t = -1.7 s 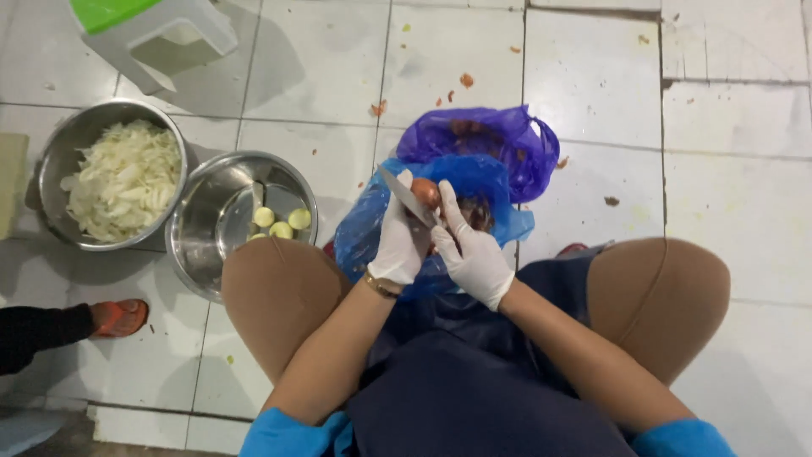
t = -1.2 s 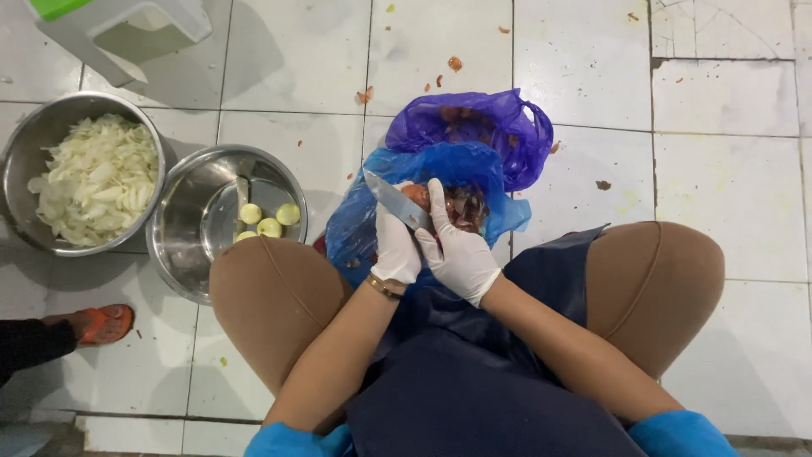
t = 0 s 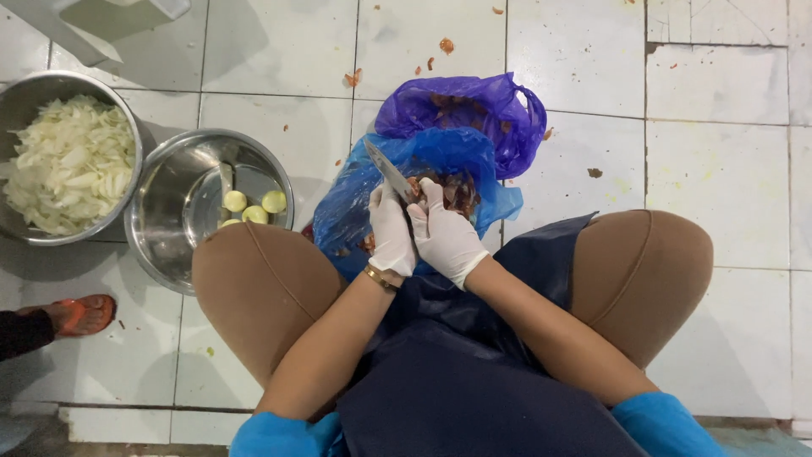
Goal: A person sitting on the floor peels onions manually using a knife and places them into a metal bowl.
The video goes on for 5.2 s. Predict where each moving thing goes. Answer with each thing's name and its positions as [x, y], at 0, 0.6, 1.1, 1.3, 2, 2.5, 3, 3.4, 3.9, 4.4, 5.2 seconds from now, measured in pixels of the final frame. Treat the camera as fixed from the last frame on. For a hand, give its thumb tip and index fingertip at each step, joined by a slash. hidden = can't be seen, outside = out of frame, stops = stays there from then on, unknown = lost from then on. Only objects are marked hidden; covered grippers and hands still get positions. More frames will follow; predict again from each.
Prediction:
onion with reddish-brown skin: [410, 193] [415, 192] [419, 194] [412, 191] [417, 210] [407, 198] stops
pink-handled kitchen knife: [403, 189] [407, 185] [417, 179] [410, 184] [459, 178] [413, 198] [423, 193] [406, 212] [402, 213] [404, 201] [407, 214]
left hand: [393, 168]/[397, 183] [396, 180]/[398, 191] [408, 175]/[408, 184] [402, 171]/[403, 183] [411, 181]/[406, 193] [393, 169]/[406, 186] [382, 171]/[392, 184] [392, 166]/[403, 176] [389, 169]/[404, 177] [398, 168]/[419, 176] [401, 168]/[420, 175]
right hand: [411, 207]/[426, 176] [409, 203]/[426, 183] [418, 197]/[428, 180] [419, 199]/[426, 184] [454, 176]/[458, 163] [429, 210]/[420, 183] [442, 209]/[437, 174] [419, 226]/[412, 179] [414, 232]/[405, 189] [423, 204]/[431, 238] [431, 228]/[414, 188]

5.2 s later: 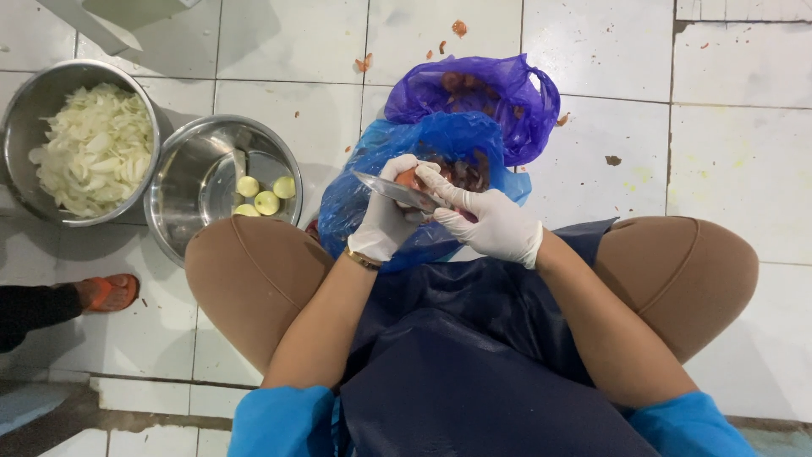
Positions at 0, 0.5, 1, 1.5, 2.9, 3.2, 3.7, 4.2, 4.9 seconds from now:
pink-handled kitchen knife: [416, 201] [416, 203] [416, 207] [415, 205] [415, 202] [430, 158] [411, 185] [426, 153] [421, 154]
left hand: [412, 154]/[432, 161] [409, 152]/[434, 161] [412, 153]/[434, 167] [415, 149]/[434, 164] [414, 153]/[433, 164] [415, 151]/[429, 170] [395, 150]/[413, 153] [403, 148]/[406, 157] [420, 164]/[417, 158]
right hand: [441, 216]/[424, 174] [437, 217]/[421, 176] [433, 225]/[423, 176] [431, 220]/[415, 179] [431, 220]/[417, 182] [437, 182]/[435, 153] [431, 205]/[422, 168] [433, 183]/[433, 146] [428, 179]/[431, 144]

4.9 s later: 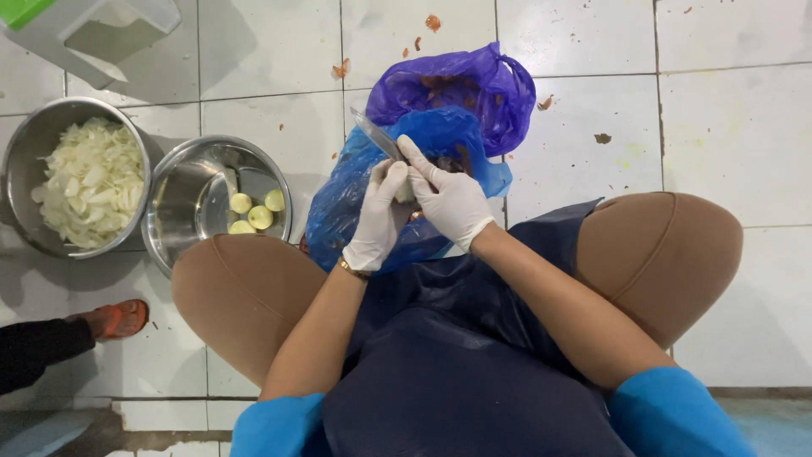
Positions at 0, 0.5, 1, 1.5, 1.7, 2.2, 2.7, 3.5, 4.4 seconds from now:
onion with reddish-brown skin: [400, 183] [383, 175] [384, 184] [379, 194] [374, 196] [380, 200] [386, 201] [398, 190] [380, 203]
pink-handled kitchen knife: [397, 155] [422, 172] [395, 159] [409, 161] [390, 195] [387, 191] [403, 182] [425, 164] [452, 152]
left hand: [398, 165]/[395, 159] [390, 194]/[377, 160] [395, 206]/[386, 166] [364, 165]/[378, 159] [340, 156]/[371, 168] [363, 180]/[370, 188] [376, 176]/[383, 197] [375, 162]/[397, 168] [366, 181]/[387, 170]
right hand: [406, 179]/[406, 143] [431, 178]/[420, 147] [400, 178]/[403, 160] [433, 177]/[425, 149] [406, 205]/[405, 152] [402, 209]/[389, 166] [409, 196]/[404, 177] [432, 159]/[429, 175] [450, 143]/[459, 151]

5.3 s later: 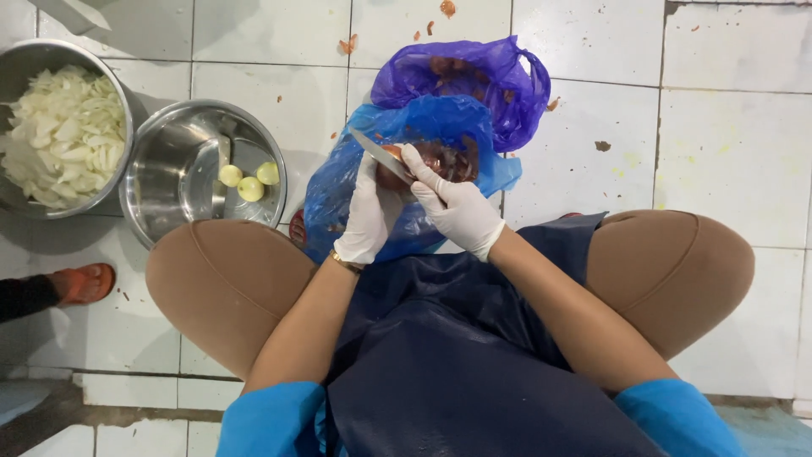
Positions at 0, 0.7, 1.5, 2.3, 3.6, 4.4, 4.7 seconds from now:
pink-handled kitchen knife: [400, 170] [416, 169] [429, 147] [432, 153] [439, 164] [415, 158] [414, 150]
left hand: [366, 146]/[401, 145] [370, 139]/[397, 149] [374, 144]/[401, 145] [378, 144]/[412, 145] [405, 158]/[407, 142] [415, 166]/[411, 146] [406, 162]/[404, 145]
right hand: [408, 186]/[399, 147] [429, 177]/[417, 142] [447, 163]/[434, 144] [452, 165]/[436, 145] [453, 174]/[443, 138] [425, 178]/[428, 140] [425, 174]/[427, 137]

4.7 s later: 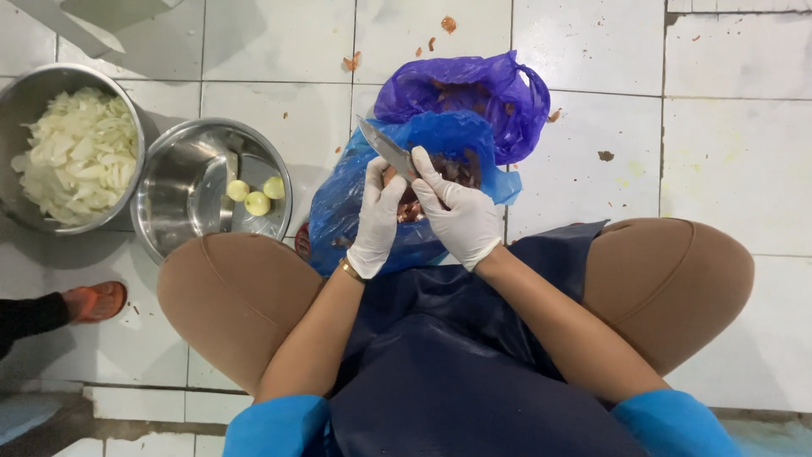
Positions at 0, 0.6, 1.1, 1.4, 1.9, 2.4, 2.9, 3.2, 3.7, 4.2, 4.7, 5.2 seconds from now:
onion with reddish-brown skin: [397, 176] [407, 177] [403, 177] [413, 197] [398, 180] [398, 180] [399, 182] [399, 183] [398, 182] [400, 180] [401, 182] [394, 184]
pink-handled kitchen knife: [405, 165] [429, 186] [408, 176] [468, 130] [416, 173] [410, 171] [411, 171] [410, 172] [412, 171] [418, 181] [412, 165] [413, 160]
left hand: [399, 176]/[396, 160] [402, 193]/[395, 158] [409, 174]/[408, 158] [418, 206]/[403, 161] [406, 185]/[394, 155] [414, 184]/[391, 157] [412, 185]/[392, 161] [413, 184]/[394, 162] [414, 185]/[393, 159] [427, 193]/[392, 153] [420, 199]/[389, 157] [393, 206]/[386, 159]
right hand: [416, 188]/[417, 152] [440, 183]/[431, 156] [420, 195]/[422, 166] [474, 141]/[472, 136] [439, 179]/[427, 167] [425, 188]/[416, 159] [429, 187]/[418, 161] [424, 188]/[416, 158] [431, 187]/[418, 166] [431, 188]/[419, 160] [420, 181]/[415, 152] [423, 174]/[419, 155]

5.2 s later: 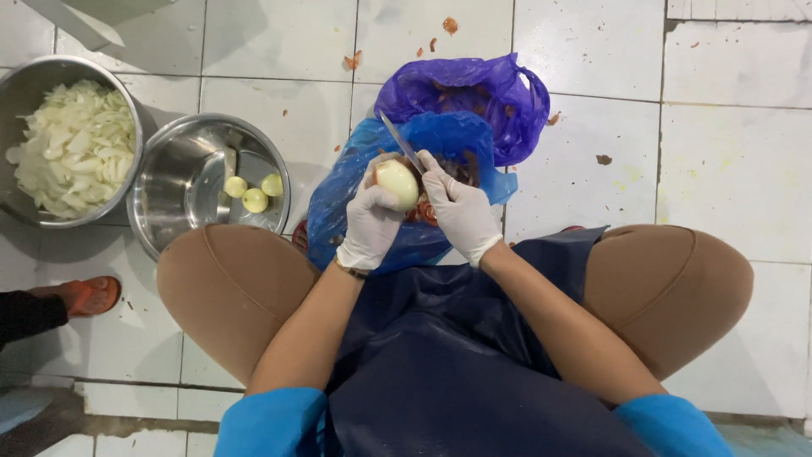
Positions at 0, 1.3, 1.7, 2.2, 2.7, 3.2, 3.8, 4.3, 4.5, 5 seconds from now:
pink-handled kitchen knife: [415, 161] [444, 150] [403, 185] [416, 173] [398, 186] [435, 154] [433, 152] [418, 172] [407, 186] [394, 189]
left hand: [395, 207]/[388, 159] [412, 197]/[393, 155] [424, 201]/[399, 158] [423, 202]/[396, 158] [414, 198]/[393, 162] [397, 206]/[391, 160] [396, 187]/[390, 169] [369, 168]/[364, 168] [367, 170]/[365, 162] [365, 173]/[382, 169]
right hand: [425, 175]/[421, 156] [459, 162]/[445, 155] [418, 205]/[418, 174] [425, 184]/[423, 174] [413, 207]/[409, 174] [455, 172]/[451, 166] [437, 173]/[445, 159] [432, 184]/[426, 156] [420, 196]/[410, 177] [407, 205]/[400, 170]

